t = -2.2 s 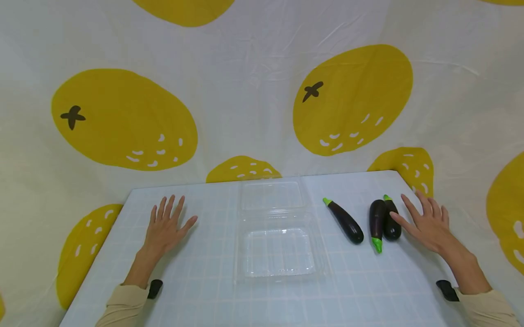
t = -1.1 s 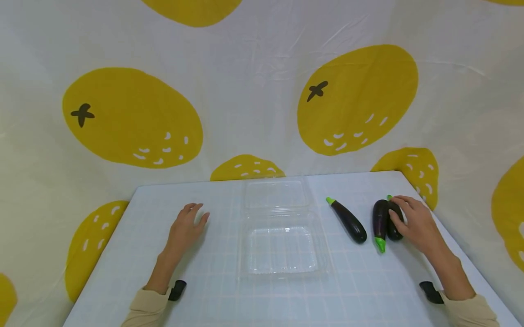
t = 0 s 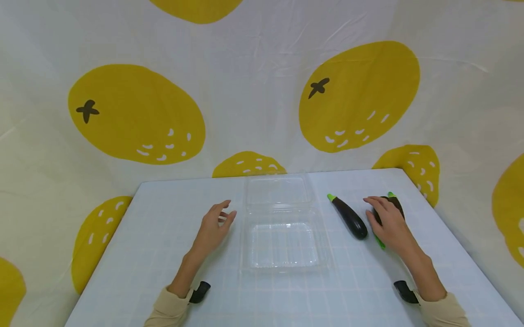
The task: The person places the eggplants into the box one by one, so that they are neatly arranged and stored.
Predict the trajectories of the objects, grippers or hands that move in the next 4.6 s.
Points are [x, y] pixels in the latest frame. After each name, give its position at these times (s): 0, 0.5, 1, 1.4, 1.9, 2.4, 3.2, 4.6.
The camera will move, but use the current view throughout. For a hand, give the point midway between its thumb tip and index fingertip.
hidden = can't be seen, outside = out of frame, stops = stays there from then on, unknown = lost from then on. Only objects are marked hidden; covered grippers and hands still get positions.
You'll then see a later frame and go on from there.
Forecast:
purple eggplant with green stem: [350, 217] [350, 217] [350, 217] [348, 214] [346, 213] [342, 213] [326, 211] [286, 238]
left hand: [231, 209] [241, 213] [243, 217] stops
right hand: [368, 208] [353, 212] [347, 217] [350, 218] [352, 218] [347, 216] [331, 216] [292, 242]

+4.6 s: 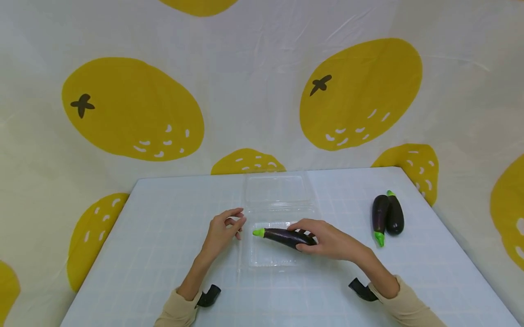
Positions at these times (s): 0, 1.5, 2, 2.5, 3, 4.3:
purple eggplant with green stem: [287, 237] [283, 256] stops
right hand: [292, 241] [289, 253] [300, 241] [316, 227] [334, 217] [369, 215]

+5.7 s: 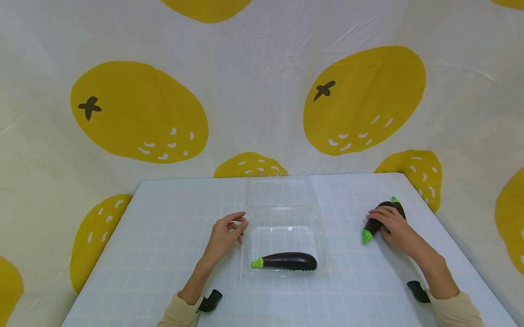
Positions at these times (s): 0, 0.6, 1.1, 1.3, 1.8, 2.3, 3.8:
purple eggplant with green stem: [376, 223] [373, 223] [371, 219] [370, 219] [366, 218] [353, 218] [306, 221]
right hand: [376, 225] [372, 226] [365, 222] [364, 221] [362, 219] [352, 216] [303, 224]

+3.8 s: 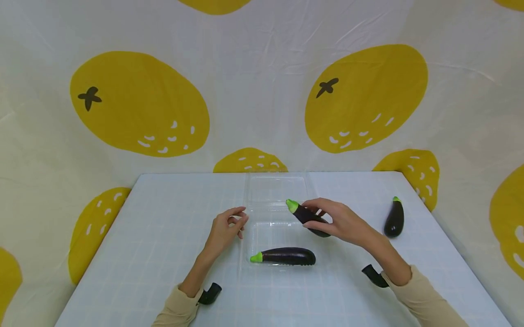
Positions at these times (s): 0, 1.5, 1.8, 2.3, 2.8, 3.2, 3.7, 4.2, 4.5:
purple eggplant with green stem: [308, 217] [283, 238] [281, 239] [282, 238] [284, 231] [285, 223] stops
right hand: [304, 220] [280, 242] [280, 240] [284, 240] [294, 237] [304, 234] [318, 228] [337, 224] [351, 222]

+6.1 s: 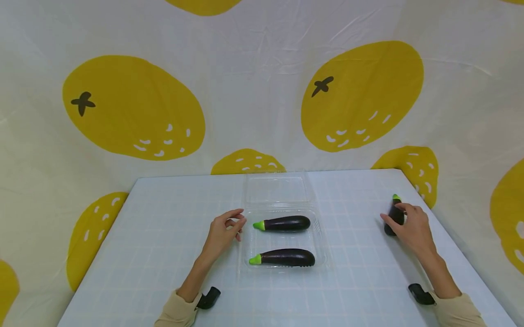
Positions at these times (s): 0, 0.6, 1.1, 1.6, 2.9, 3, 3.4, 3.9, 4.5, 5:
purple eggplant with green stem: [395, 216] [390, 214] [386, 211] [376, 208] [342, 209] [338, 210] [321, 211] [300, 216] [287, 229] [286, 238]
right hand: [393, 214] [397, 218] [391, 216] [382, 212] [349, 217] [345, 217] [329, 218] [309, 223] [295, 234] [294, 241]

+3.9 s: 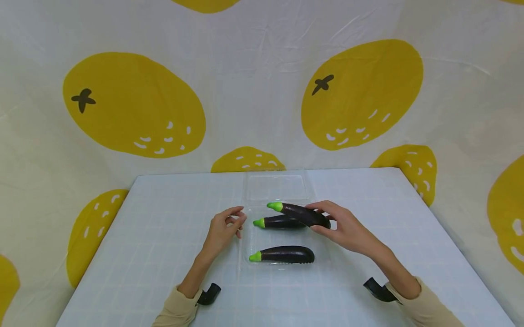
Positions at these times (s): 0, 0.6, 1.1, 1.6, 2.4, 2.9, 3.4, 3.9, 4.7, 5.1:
purple eggplant with green stem: [300, 213] [287, 226] [286, 235] stops
left hand: [243, 214] [243, 215] [244, 215] [244, 214] [243, 214] [237, 205] [240, 201] stops
right hand: [309, 220] [295, 231] [294, 238] [294, 239] [304, 229] [316, 204] [315, 193] [313, 192] [316, 190] [318, 194]

